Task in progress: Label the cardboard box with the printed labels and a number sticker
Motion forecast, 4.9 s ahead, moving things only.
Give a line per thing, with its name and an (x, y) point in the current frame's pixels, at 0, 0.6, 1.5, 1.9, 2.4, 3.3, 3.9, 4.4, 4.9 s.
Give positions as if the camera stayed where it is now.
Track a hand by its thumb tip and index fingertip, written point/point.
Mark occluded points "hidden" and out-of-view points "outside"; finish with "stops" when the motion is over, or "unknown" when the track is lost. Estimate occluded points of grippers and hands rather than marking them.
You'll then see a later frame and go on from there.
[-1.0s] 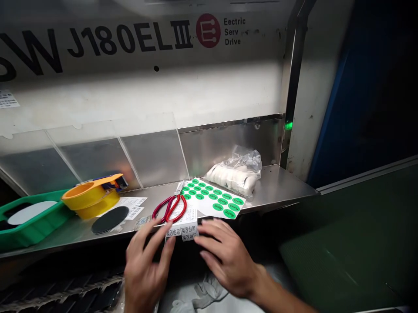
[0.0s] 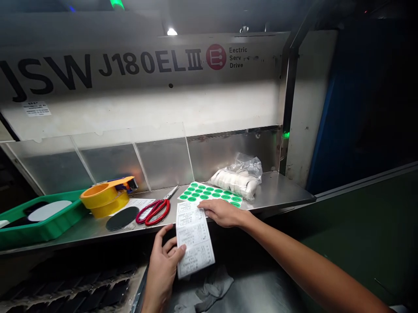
sheet of green oval stickers: (210, 195) (205, 209) (201, 208) (201, 206) (197, 201) stops
white label backing strip: (194, 239) (186, 262) (199, 251) (201, 248) (199, 245) (195, 240) (195, 239) (191, 235) (192, 242)
large white printed label: (189, 215) (182, 239) hidden hidden hidden (192, 222) (195, 226) (192, 223) (193, 223)
left hand: (188, 239)/(173, 224) (183, 253)/(180, 247) (194, 237)/(196, 236) (192, 233)/(198, 237) (186, 214)/(192, 226) (190, 242)/(186, 227) (190, 246)/(182, 228) (182, 237)/(178, 229) (190, 245)/(182, 225)
right hand: (207, 211)/(197, 208) (216, 215)/(210, 217) (186, 235)/(185, 236) (189, 234)/(187, 235) (165, 241)/(158, 245) (203, 204)/(199, 198) (198, 221)/(192, 217) (201, 216)/(192, 216) (201, 214)/(193, 211)

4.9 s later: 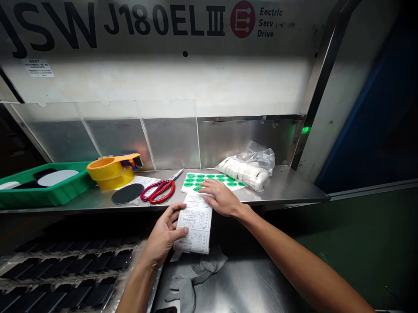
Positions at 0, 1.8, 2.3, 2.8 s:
white label backing strip: (195, 224) (203, 219) (216, 212) (220, 201)
large white printed label: (197, 206) (220, 175) (132, 284) (136, 287)
left hand: (193, 227)/(186, 206) (201, 215)/(198, 205) (210, 202)/(208, 198) (209, 199)/(209, 195)
right hand: (205, 199)/(197, 194) (222, 165)/(221, 170) (140, 307)/(143, 302) (193, 231)/(181, 228)

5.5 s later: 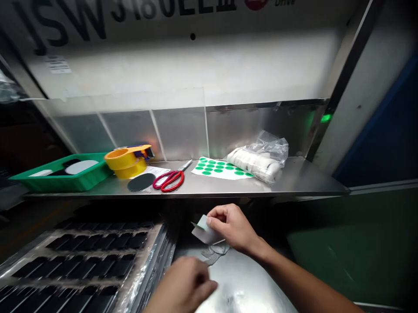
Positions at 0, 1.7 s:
white label backing strip: (206, 230) (229, 249)
left hand: (214, 281)/(208, 295) (238, 248)/(231, 231)
right hand: (206, 219)/(203, 224) (238, 253)/(237, 234)

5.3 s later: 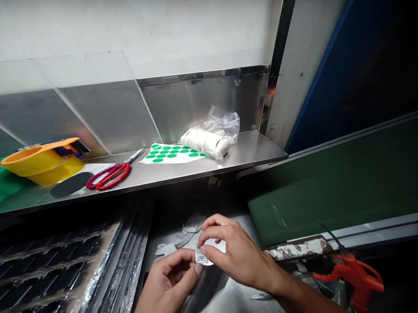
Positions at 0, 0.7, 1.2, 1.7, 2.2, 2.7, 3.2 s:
white label backing strip: (213, 250) (200, 258) (188, 234) (190, 279) (174, 239) hidden hidden
green oval sticker: hidden hidden hidden hidden outside (183, 263) (177, 277)
small white printed label: (202, 256) hidden hidden hidden (223, 236) (151, 302) outside
small white printed label: hidden hidden hidden hidden (201, 255) (181, 246) (191, 248)
left hand: (206, 261)/(208, 259) (207, 258)/(197, 252) (208, 260)/(197, 254) (207, 267)/(198, 257) (192, 271)/(196, 262) (186, 265)/(183, 289) (203, 285)/(209, 279)
right hand: (204, 250)/(197, 250) (204, 268)/(197, 265) (207, 268)/(199, 265) (207, 274)/(200, 268) (220, 234)/(220, 228) outside (202, 254)/(196, 240)

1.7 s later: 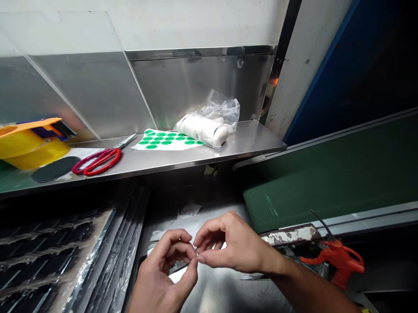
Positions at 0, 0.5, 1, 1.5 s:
white label backing strip: (183, 265) (166, 226) hidden hidden
green oval sticker: hidden (128, 299) (176, 249) (170, 262)
small white printed label: hidden (217, 224) (141, 287) (142, 304)
small white printed label: hidden (194, 242) (174, 233) (184, 235)
left hand: (200, 253)/(191, 244) (185, 257)/(189, 248) (179, 251)/(176, 274) (196, 270)/(202, 264)
right hand: (201, 260)/(193, 254) (214, 221)/(214, 216) (151, 310)/outside (195, 241)/(189, 228)

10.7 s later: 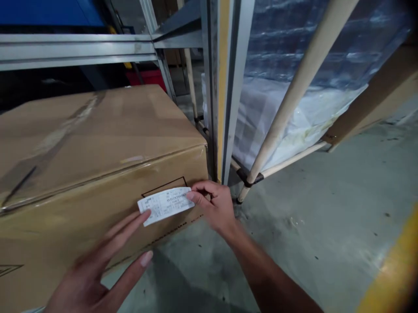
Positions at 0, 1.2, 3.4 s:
large white printed label: (166, 205) (164, 194) (179, 192)
right hand: (187, 193)/(186, 195) (184, 187)/(185, 189) (200, 309)/outside

